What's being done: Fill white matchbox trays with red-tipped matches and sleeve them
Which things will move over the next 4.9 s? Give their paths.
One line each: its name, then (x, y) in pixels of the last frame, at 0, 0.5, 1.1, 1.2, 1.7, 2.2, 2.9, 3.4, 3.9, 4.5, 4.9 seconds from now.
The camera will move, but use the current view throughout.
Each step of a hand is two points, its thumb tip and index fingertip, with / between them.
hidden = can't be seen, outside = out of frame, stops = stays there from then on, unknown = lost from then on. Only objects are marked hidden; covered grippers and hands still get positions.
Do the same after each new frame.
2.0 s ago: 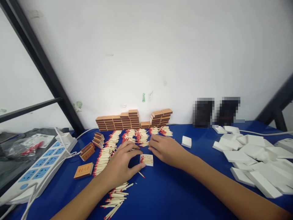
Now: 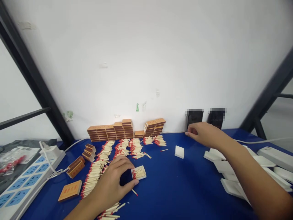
white tray full of matches: (139, 173) (137, 169) (135, 162) (135, 160) (135, 162) (138, 162) (140, 169) hidden hidden hidden hidden
orange matchbox sleeve with red print: (160, 120) (160, 120) (160, 120) (160, 120) (163, 124) (150, 159) (145, 166) (140, 177) (139, 167) (105, 122) (111, 126)
left hand: (136, 180)/(136, 172) (136, 175)/(135, 168) (134, 168)/(132, 160) (134, 166)/(131, 159) (134, 168)/(132, 160) (137, 169)/(133, 160) (143, 180)/(138, 166) (147, 195)/(140, 171) (139, 174)/(136, 153) (131, 165)/(132, 159) (132, 166)/(133, 159)
right hand: (185, 134)/(190, 137) (185, 125)/(188, 129) (161, 116)/(166, 122) (162, 118)/(167, 123) (164, 115)/(169, 123) (150, 150)/(156, 159) (150, 154)/(154, 156) (142, 177)/(134, 167) (146, 172)/(141, 160) (108, 125)/(110, 121) (112, 125)/(112, 122)

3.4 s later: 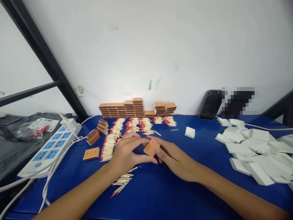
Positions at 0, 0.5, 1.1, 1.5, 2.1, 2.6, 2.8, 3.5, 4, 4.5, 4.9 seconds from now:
orange matchbox sleeve with red print: (152, 147) (150, 140) (114, 98) (120, 103) stops
orange matchbox sleeve: (149, 114) (149, 114) hidden hidden (147, 112) (147, 110) (152, 112) (144, 143) (88, 111) (95, 122) (97, 123)
left hand: (157, 161)/(152, 142) (149, 146)/(147, 128) (141, 138)/(142, 133) (142, 139)/(143, 133) (144, 139)/(146, 138) (142, 137)/(144, 136) (142, 136)/(142, 132) (152, 148)/(152, 136) (94, 110)/(89, 113) (96, 117)/(92, 119) (139, 134)/(141, 134)
right hand: (154, 147)/(145, 140) (155, 144)/(151, 134) (118, 102)/(119, 97) (121, 102)/(122, 99) (149, 115)/(150, 112) (151, 112)/(151, 109) (155, 117)/(156, 111) (156, 149)/(145, 137) (156, 146)/(148, 139) (174, 127)/(171, 126) (203, 121)/(207, 123)

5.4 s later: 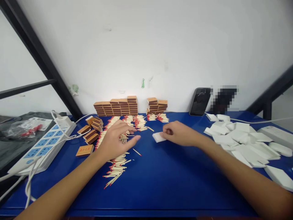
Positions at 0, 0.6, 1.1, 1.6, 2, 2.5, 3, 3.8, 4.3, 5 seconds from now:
white matchbox tray: (159, 137) (137, 128) (143, 136) (135, 127) (139, 132) (140, 135) (143, 139) (138, 134) (139, 136) (142, 139)
red-tipped match: (166, 126) (166, 126) (166, 126) (166, 126) (163, 126) (159, 131) (150, 135) (153, 131) (156, 133) (142, 138)
wooden match: (150, 129) (148, 128) (146, 136) hidden hidden hidden hidden hidden hidden hidden
left hand: (139, 137)/(137, 132) (137, 134)/(135, 125) (142, 143)/(142, 132) (136, 133)/(134, 124) (139, 137)/(138, 128) (140, 141)/(138, 132) (142, 147)/(142, 137) (138, 141)/(137, 132) (139, 143)/(138, 134) (143, 147)/(142, 135)
right hand: (162, 135)/(169, 137) (150, 128)/(154, 130) (149, 134)/(151, 136) (164, 123)/(164, 123) (166, 124)/(168, 127) (163, 130)/(165, 132) (155, 134)/(157, 137) (158, 131)/(158, 133) (159, 130)/(158, 133) (148, 139)/(146, 140)

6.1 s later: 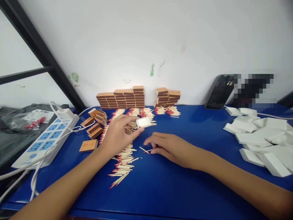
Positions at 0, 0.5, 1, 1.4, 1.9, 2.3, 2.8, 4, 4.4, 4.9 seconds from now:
white matchbox tray: (144, 122) (146, 126) (145, 126) (142, 122) (143, 122) (150, 130) (148, 129) (151, 137) (154, 141) (155, 140)
red-tipped match: (144, 150) (144, 150) (144, 150) (144, 150) (153, 147) (153, 134) hidden hidden hidden hidden
red-tipped match: (149, 150) (151, 149) (147, 151) (149, 147) (151, 147) (153, 134) hidden hidden hidden hidden
left hand: (142, 128)/(140, 119) (144, 131)/(142, 121) (144, 132)/(143, 122) (142, 128)/(139, 119) (141, 128)/(139, 119) (148, 138)/(147, 127) (147, 136)/(144, 126) (151, 145)/(150, 134) (153, 149)/(151, 137) (153, 149)/(151, 137)
right hand: (152, 149)/(146, 147) (154, 146)/(158, 149) (151, 147)/(152, 149) (152, 144)/(152, 146) (154, 143)/(156, 146) (158, 132)/(159, 135) (160, 125)/(159, 127) (155, 128)/(153, 128) stops

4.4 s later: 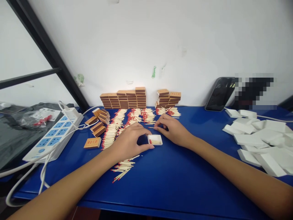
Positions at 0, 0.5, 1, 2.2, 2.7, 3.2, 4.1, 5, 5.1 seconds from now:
white matchbox tray: (155, 140) (155, 139) (151, 135) (151, 136) (151, 136) (152, 136) (150, 134) stops
left hand: (153, 147)/(152, 136) (154, 147)/(152, 136) (150, 143)/(148, 132) (151, 144)/(148, 132) (151, 144)/(149, 132) (151, 144)/(149, 133) (149, 141)/(148, 131) stops
right hand: (156, 127)/(155, 129) (156, 128)/(154, 128) (158, 129)/(159, 132) (158, 135)/(156, 136) (157, 134)/(157, 136) (158, 125)/(157, 124) (167, 125)/(168, 128) (162, 129)/(162, 131) (163, 127)/(164, 129)

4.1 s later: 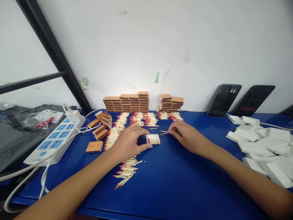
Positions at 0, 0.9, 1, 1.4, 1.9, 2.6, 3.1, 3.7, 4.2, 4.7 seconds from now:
right hand: (170, 130)/(171, 133) (165, 134)/(165, 136) (166, 132)/(167, 134) (163, 135)/(164, 137) (163, 137)/(163, 138) (163, 139)/(162, 142) (163, 136)/(163, 139) (163, 148)/(166, 150) (160, 135)/(158, 137) (160, 135)/(158, 137)

